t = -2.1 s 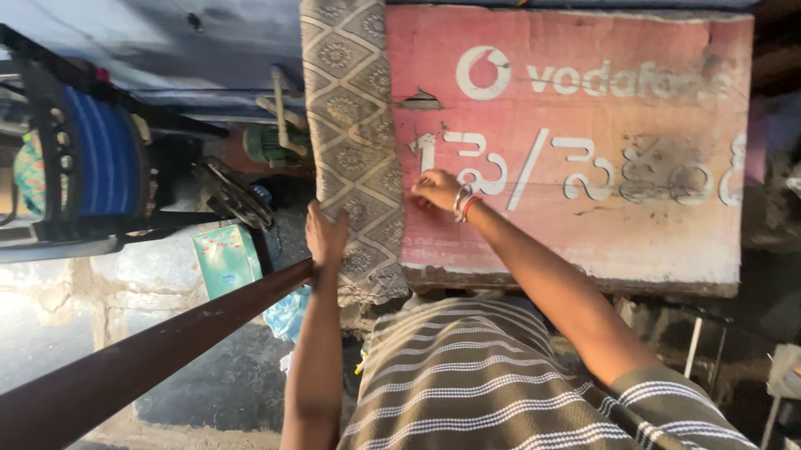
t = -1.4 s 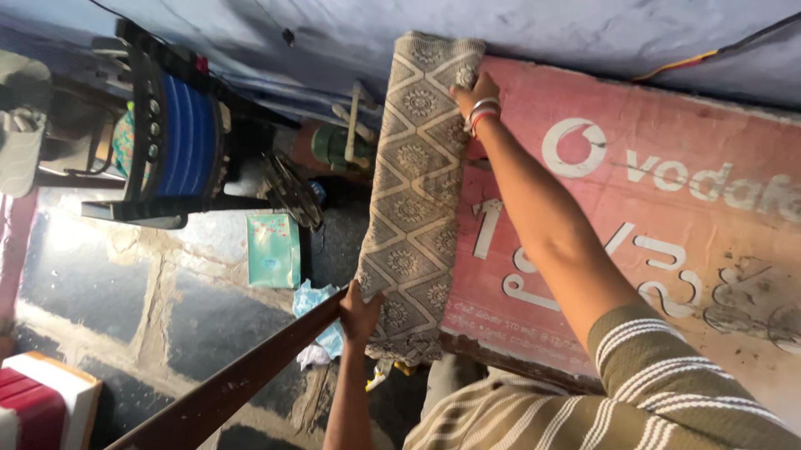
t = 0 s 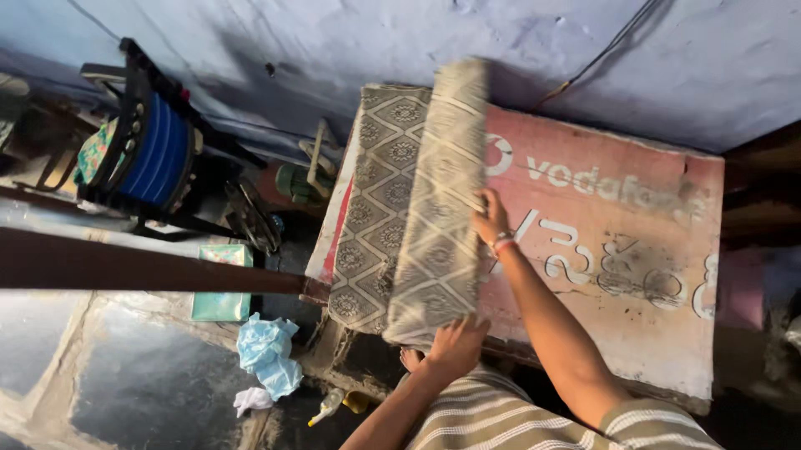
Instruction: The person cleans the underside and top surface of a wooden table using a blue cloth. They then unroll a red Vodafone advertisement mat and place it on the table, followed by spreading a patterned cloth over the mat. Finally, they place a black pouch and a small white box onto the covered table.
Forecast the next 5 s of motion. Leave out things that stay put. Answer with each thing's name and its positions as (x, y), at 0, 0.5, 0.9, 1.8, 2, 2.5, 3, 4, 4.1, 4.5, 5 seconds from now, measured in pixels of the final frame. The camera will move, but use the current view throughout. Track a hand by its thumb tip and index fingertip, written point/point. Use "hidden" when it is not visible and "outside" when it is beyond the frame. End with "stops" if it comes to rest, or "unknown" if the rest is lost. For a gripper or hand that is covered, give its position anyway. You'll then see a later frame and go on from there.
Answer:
grey diamond-patterned cloth: (413, 210) (423, 223) (422, 219) (407, 221) (406, 217) (408, 213) (402, 222) (406, 220) (411, 221) (455, 234) (443, 235)
left hand: (474, 342)/(482, 327) (343, 282)/(322, 273) (334, 259)/(326, 253) (310, 291)/(303, 288) (307, 303)/(297, 275) (398, 323)/(375, 310) (383, 326)/(370, 324) (392, 353)/(380, 354) (406, 368)/(399, 371) (494, 406)/(498, 396) (457, 354)/(438, 335)
right hand: (473, 207)/(478, 188) (480, 236)/(495, 227) (473, 241)/(480, 237) (461, 253)/(475, 234) (406, 272)/(406, 258) (394, 275)/(396, 251) (418, 175)/(422, 157) (489, 103)/(490, 87) (519, 103)/(522, 84) (590, 154)/(602, 132) (500, 211)/(505, 196)

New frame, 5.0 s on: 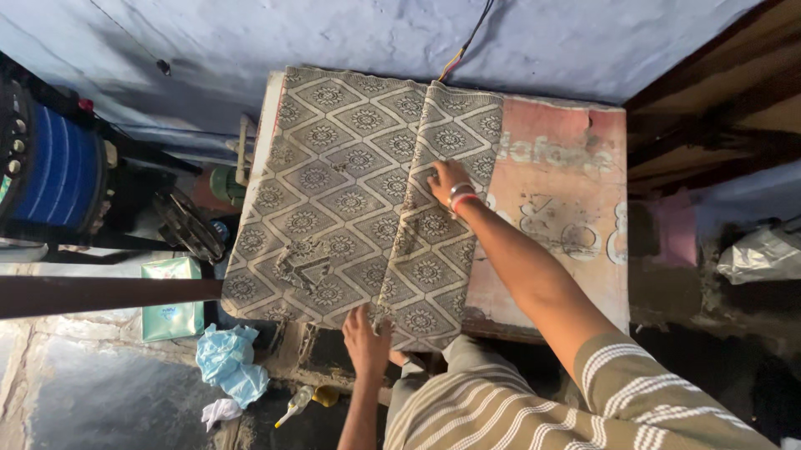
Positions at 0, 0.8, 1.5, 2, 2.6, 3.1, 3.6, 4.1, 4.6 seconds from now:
grey diamond-patterned cloth: (369, 206) (405, 203) (437, 184) (465, 195) (459, 200) (435, 215) (420, 224) (431, 219) (431, 219)
left hand: (388, 322)/(367, 306) (544, 339)/(542, 323) (540, 312)/(514, 276) (626, 350)/(632, 327) (335, 177)/(333, 174) (294, 121)/(272, 110) (290, 103)/(283, 100) (304, 106)/(282, 86) (364, 188)/(357, 162)
right hand: (429, 178)/(434, 162) (549, 147)/(555, 143) (523, 173)/(543, 142) (669, 204)/(690, 187) (550, 156)/(551, 148) (443, 127)/(446, 114) (436, 123)/(444, 110) (426, 195)/(433, 172) (439, 223)/(446, 199)

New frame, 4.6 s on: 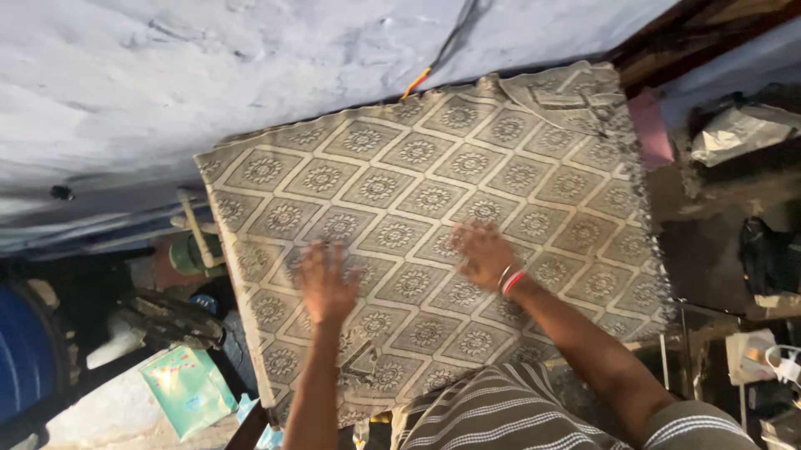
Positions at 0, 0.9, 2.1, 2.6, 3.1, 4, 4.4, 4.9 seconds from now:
grey diamond-patterned cloth: (438, 238) (438, 238) (457, 218) (466, 224) stops
left hand: (357, 267)/(335, 240) (350, 359)/(326, 340) (546, 229)/(521, 206) (545, 228)/(525, 201) (539, 236)/(521, 209) (412, 340)/(378, 334) (498, 340)/(455, 297) (461, 324)/(438, 288)
right hand: (453, 267)/(448, 238) (620, 258)/(644, 239) (592, 64)/(605, 42) (470, 144)/(465, 104) (506, 156)/(499, 125) (655, 260)/(673, 233) (617, 289)/(625, 239) (598, 297)/(584, 234)

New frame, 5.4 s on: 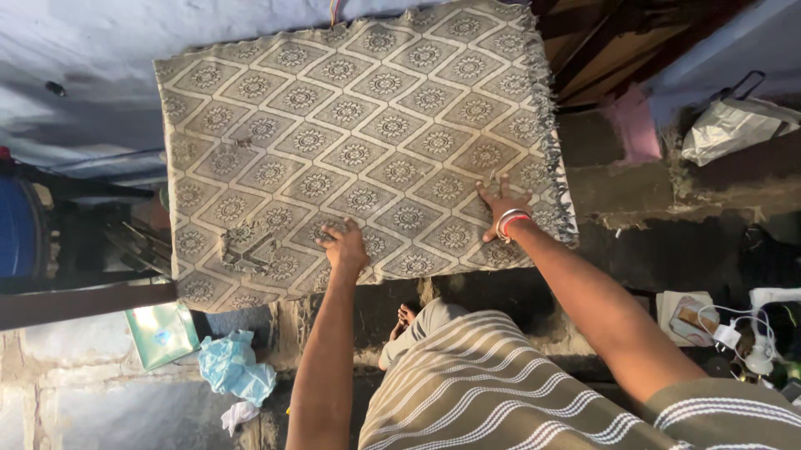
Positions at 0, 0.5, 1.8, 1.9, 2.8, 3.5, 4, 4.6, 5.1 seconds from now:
left hand: (359, 255)/(344, 217) (355, 260)/(340, 220) (351, 257)/(328, 208) (351, 252)/(330, 206) (467, 207)/(457, 185) (500, 222)/(485, 197) (496, 222)/(481, 199) (535, 266)/(534, 250) (593, 292)/(593, 279)
right hand: (485, 243)/(477, 182) (483, 245)/(473, 183) (482, 273)/(483, 236) (488, 283)/(489, 247) (544, 378)/(543, 375) (545, 364)/(541, 363) (572, 309)/(571, 307) (584, 292)/(585, 290) (629, 276)/(625, 274)

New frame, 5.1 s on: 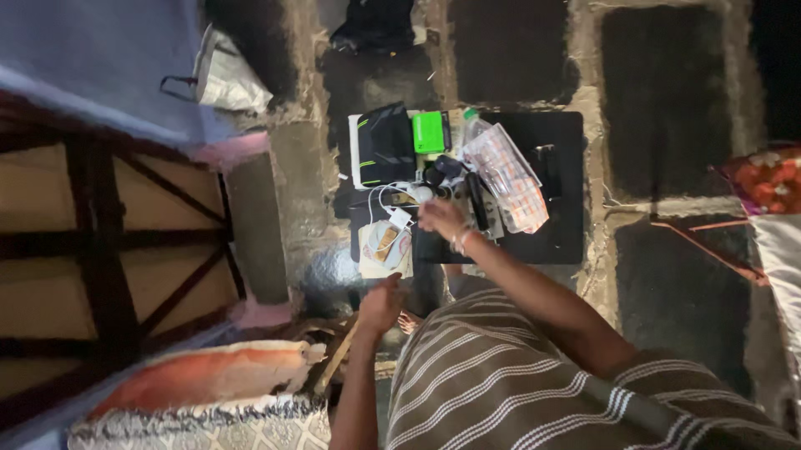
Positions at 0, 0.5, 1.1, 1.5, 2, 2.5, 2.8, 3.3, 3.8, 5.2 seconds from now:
black pouch with green stripes: (384, 146) (384, 146) (422, 140) (407, 156) (377, 167) (326, 175) (342, 167) stops
bundle of black folded cloths: hidden hidden hidden hidden (389, 161) (389, 161) (389, 161) (387, 147) (387, 146) outside
left hand: (405, 293)/(398, 274) (415, 290)/(409, 287) (411, 288)/(404, 271) (403, 254)/(398, 240) (391, 224)/(366, 196) (342, 209)/(305, 199) (352, 197)/(330, 180) (382, 198)/(365, 179) (373, 191)/(359, 184) (312, 420)/(317, 381)
right hand: (420, 211)/(419, 207) (436, 151)/(441, 162) (442, 165)/(447, 169) (426, 178)/(433, 185) (381, 207)/(383, 195) (404, 206)/(402, 191) (402, 205)/(408, 198) (402, 209)/(414, 190) (404, 195)/(416, 192) (378, 346)/(378, 345)

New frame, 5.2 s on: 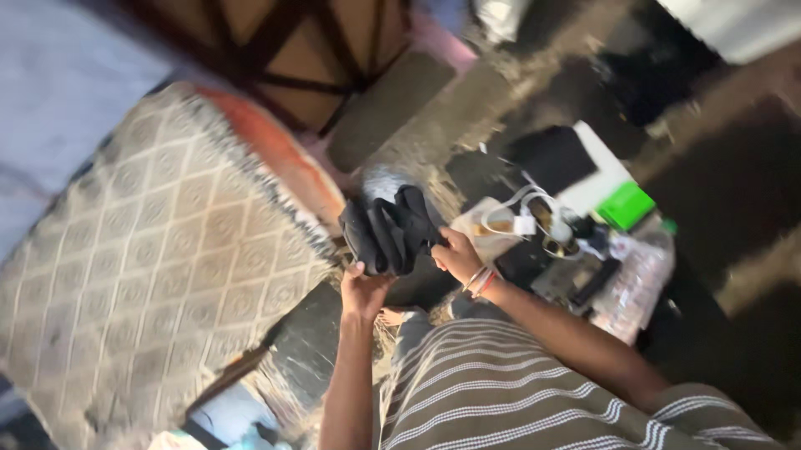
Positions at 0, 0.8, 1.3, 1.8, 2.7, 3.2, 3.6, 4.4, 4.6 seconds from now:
bundle of black folded cloths: (390, 233) outside outside outside outside outside outside outside outside
left hand: (361, 266)/(374, 244) (198, 447)/(200, 405) outside/(162, 449) outside/(105, 442) (73, 435)/(77, 410) (6, 411)/outside outside (8, 367)/outside (14, 367)/outside
right hand: (433, 250)/(433, 250) (273, 381)/(260, 368) outside/(186, 428) (162, 409)/(161, 404) (108, 411)/(95, 390) (130, 389)/(123, 373) (137, 387)/(129, 376) (142, 384)/(133, 372) (142, 384)/(134, 371)

